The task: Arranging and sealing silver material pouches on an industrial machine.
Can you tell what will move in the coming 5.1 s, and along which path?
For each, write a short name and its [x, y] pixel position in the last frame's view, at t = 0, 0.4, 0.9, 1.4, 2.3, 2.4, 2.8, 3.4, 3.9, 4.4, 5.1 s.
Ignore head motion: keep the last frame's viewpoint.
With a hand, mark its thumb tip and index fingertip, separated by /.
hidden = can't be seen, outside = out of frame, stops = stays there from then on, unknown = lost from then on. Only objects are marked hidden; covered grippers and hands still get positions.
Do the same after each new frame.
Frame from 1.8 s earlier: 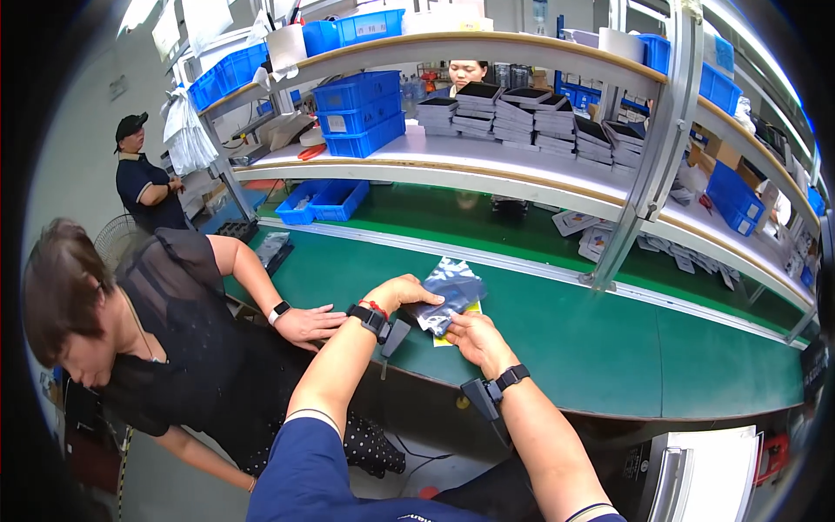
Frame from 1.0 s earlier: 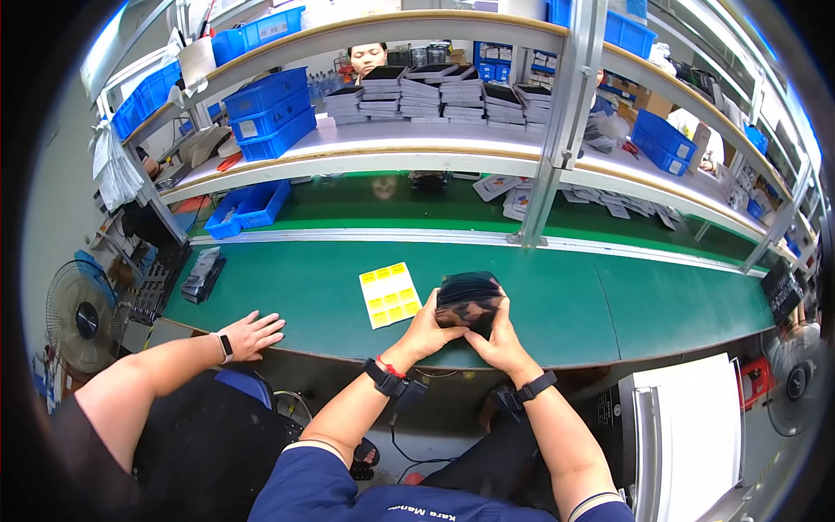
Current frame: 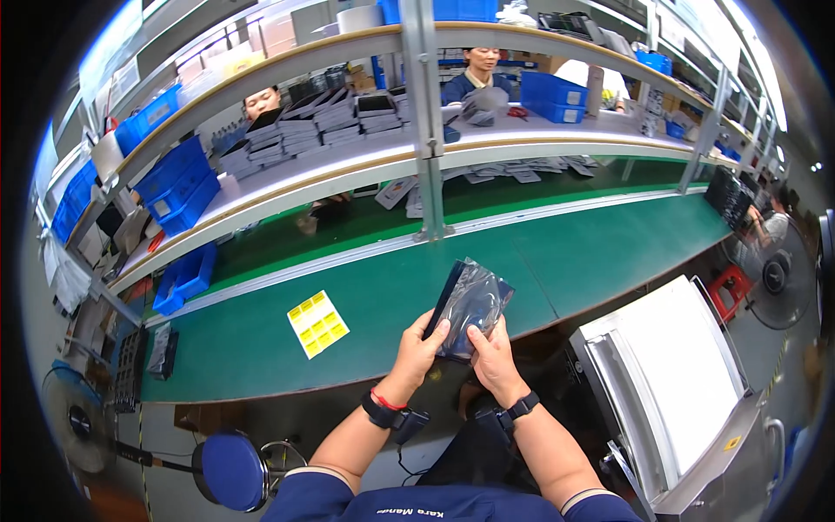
stack of silver pouches: [470, 308] [506, 313] [513, 311] [566, 316] [580, 374] [585, 392] [579, 398] [555, 415] [556, 417] [559, 417] [579, 419]
silver pouch: hidden hidden hidden hidden hidden hidden [616, 396] [630, 340] [632, 342] [635, 342] [646, 333]
left hand: [447, 323]/[449, 311] [473, 306]/[472, 303] [481, 295]/[480, 291] [541, 363]/[560, 343] [568, 361]/[577, 358] [577, 380]/[585, 375] [575, 375]/[584, 381] [550, 388]/[558, 398] [553, 391]/[560, 400] [557, 394]/[564, 403] [581, 394]/[585, 402]
right hand: [471, 328]/[480, 304] [488, 328]/[494, 306] [501, 325]/[502, 304] [565, 320]/[575, 311] [612, 366]/[625, 365] [598, 377]/[614, 380] [620, 380]/[616, 382] [644, 344]/[643, 341] [639, 351]/[642, 345] [644, 348]/[648, 347] [596, 404]/[606, 407]

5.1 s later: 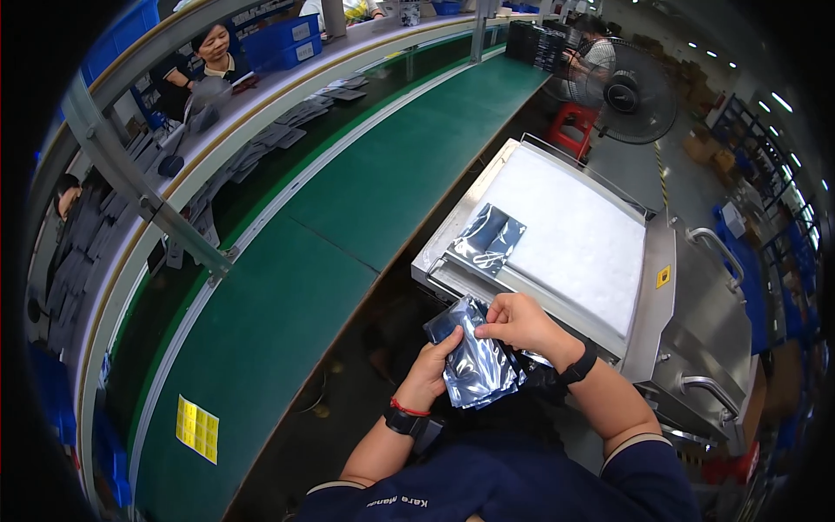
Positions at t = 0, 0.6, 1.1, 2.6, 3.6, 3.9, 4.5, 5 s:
stack of silver pouches: [474, 354] [470, 355] [473, 358] [534, 254] [523, 252] [513, 240] [519, 246] [530, 250]
silver pouch: hidden [543, 240] [531, 253] hidden hidden [577, 255] [577, 255] hidden
silver pouch: hidden hidden hidden hidden [592, 247] [577, 263] [572, 275] [583, 271]
left hand: [459, 328]/[470, 330] [456, 334]/[466, 335] [460, 336]/[469, 339] [523, 226]/[528, 235] [513, 222]/[523, 231] [498, 211]/[507, 219] [505, 213]/[514, 222] [512, 221]/[521, 227]
right hand: [481, 331]/[494, 326] [547, 236]/[543, 234] [544, 257]/[540, 255] [545, 255]/[549, 243] [588, 253]/[584, 254] [577, 265]/[573, 261] [567, 281]/[576, 291] [544, 235]/[560, 227]

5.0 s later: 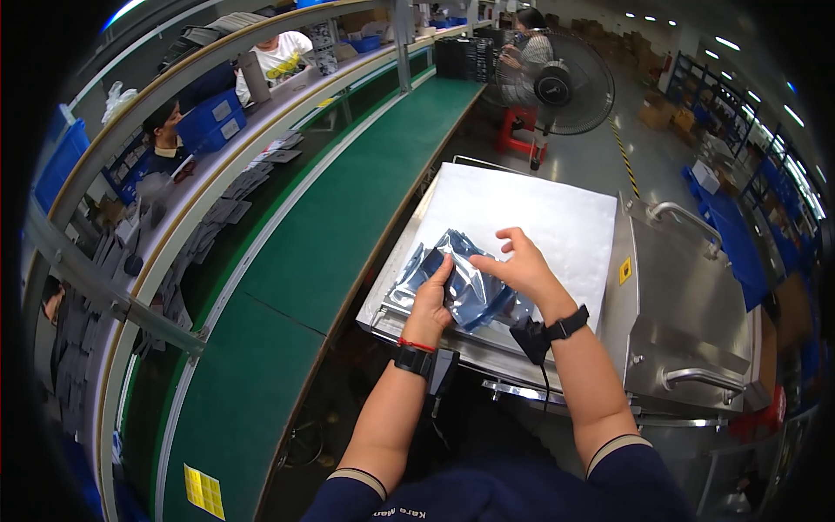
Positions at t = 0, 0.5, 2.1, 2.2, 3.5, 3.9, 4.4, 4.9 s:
stack of silver pouches: [470, 281] [455, 262] [453, 253] [456, 251] [474, 272] stops
silver pouch: hidden hidden [460, 230] [462, 229] [467, 190] stops
left hand: [446, 255]/[459, 257] [426, 253]/[446, 252] [450, 273]/[458, 266] [451, 272]/[459, 266] [459, 288]/[460, 278] stops
right hand: [476, 265]/[498, 249] [469, 272]/[477, 260] [470, 224]/[483, 217] [474, 228]/[485, 224] [475, 186]/[477, 182] [472, 193]/[474, 194] [474, 199]/[479, 201] [473, 199]/[479, 202]

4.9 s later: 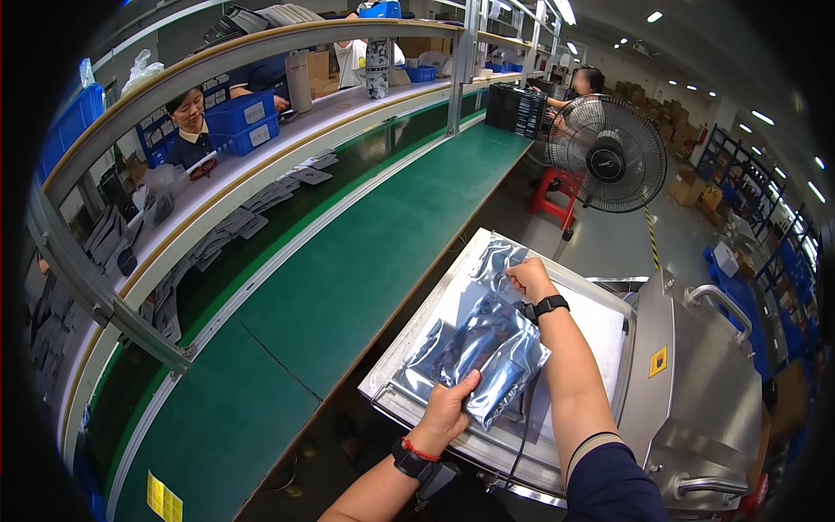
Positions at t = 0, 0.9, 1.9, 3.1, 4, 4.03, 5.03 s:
stack of silver pouches: [498, 360] [471, 339] stops
silver pouch: hidden hidden [512, 409] [537, 291] [527, 287] stops
left hand: [475, 373]/[477, 358] [466, 361]/[467, 347] [474, 365]/[469, 344] [453, 365]/[467, 356] [457, 371]/[467, 354] stops
right hand: [505, 269]/[511, 274] [504, 343]/[507, 337] [524, 345]/[524, 337] [535, 270]/[534, 269] [491, 261]/[479, 262] [490, 260]/[481, 263] [501, 245]/[500, 248]

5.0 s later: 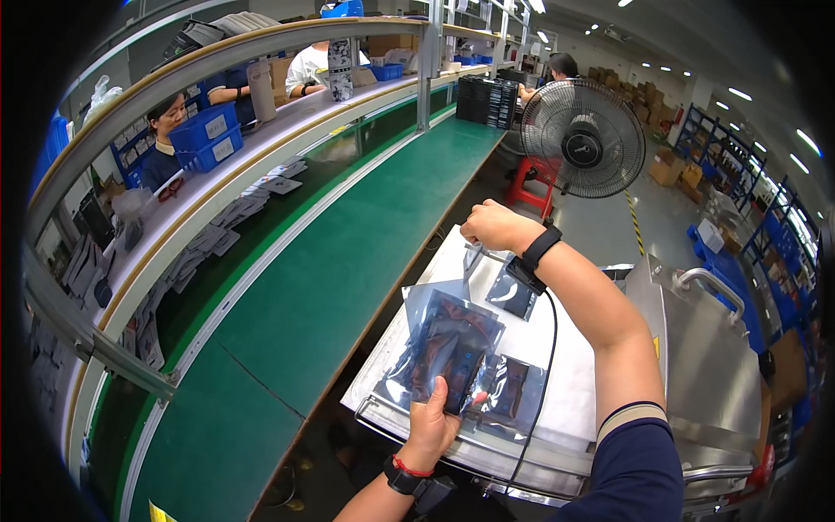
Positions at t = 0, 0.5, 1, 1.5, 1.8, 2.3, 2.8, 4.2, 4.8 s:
silver pouch: hidden hidden hidden hidden hidden hidden hidden [502, 256] [571, 297]
right hand: [479, 241]/[477, 245] [474, 239]/[479, 240] [489, 253]/[484, 253] [486, 235]/[471, 231] [507, 247]/[510, 243] [503, 245]/[499, 243] [494, 242]/[497, 234] [536, 238]/[528, 233] [573, 267]/[570, 273]

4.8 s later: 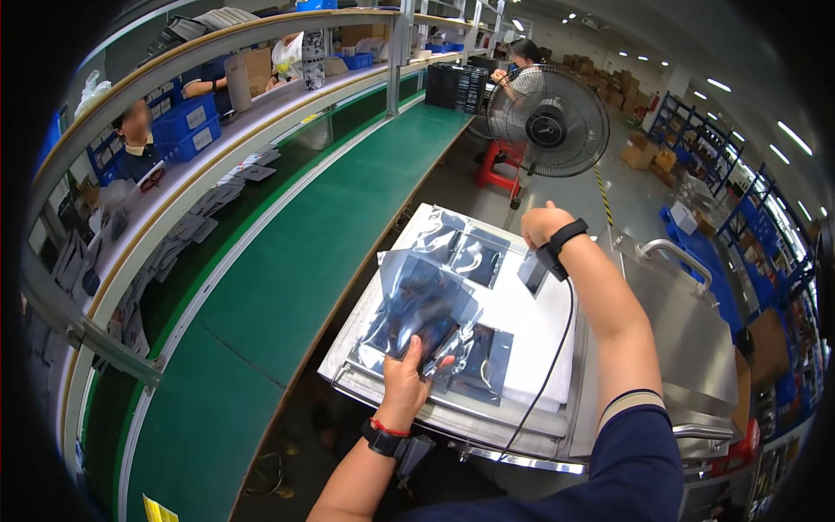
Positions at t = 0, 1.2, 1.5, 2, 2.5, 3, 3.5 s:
silver pouch: [534, 268] [519, 268] [512, 270] stops
silver pouch: hidden hidden hidden [477, 264] [557, 277] [533, 273] [541, 272]
right hand: [536, 239]/[533, 246] [521, 237]/[523, 233] [428, 304]/[416, 292] [505, 238]/[497, 234] [554, 245]/[548, 245] [528, 250]/[520, 244] [424, 309]/[419, 296]

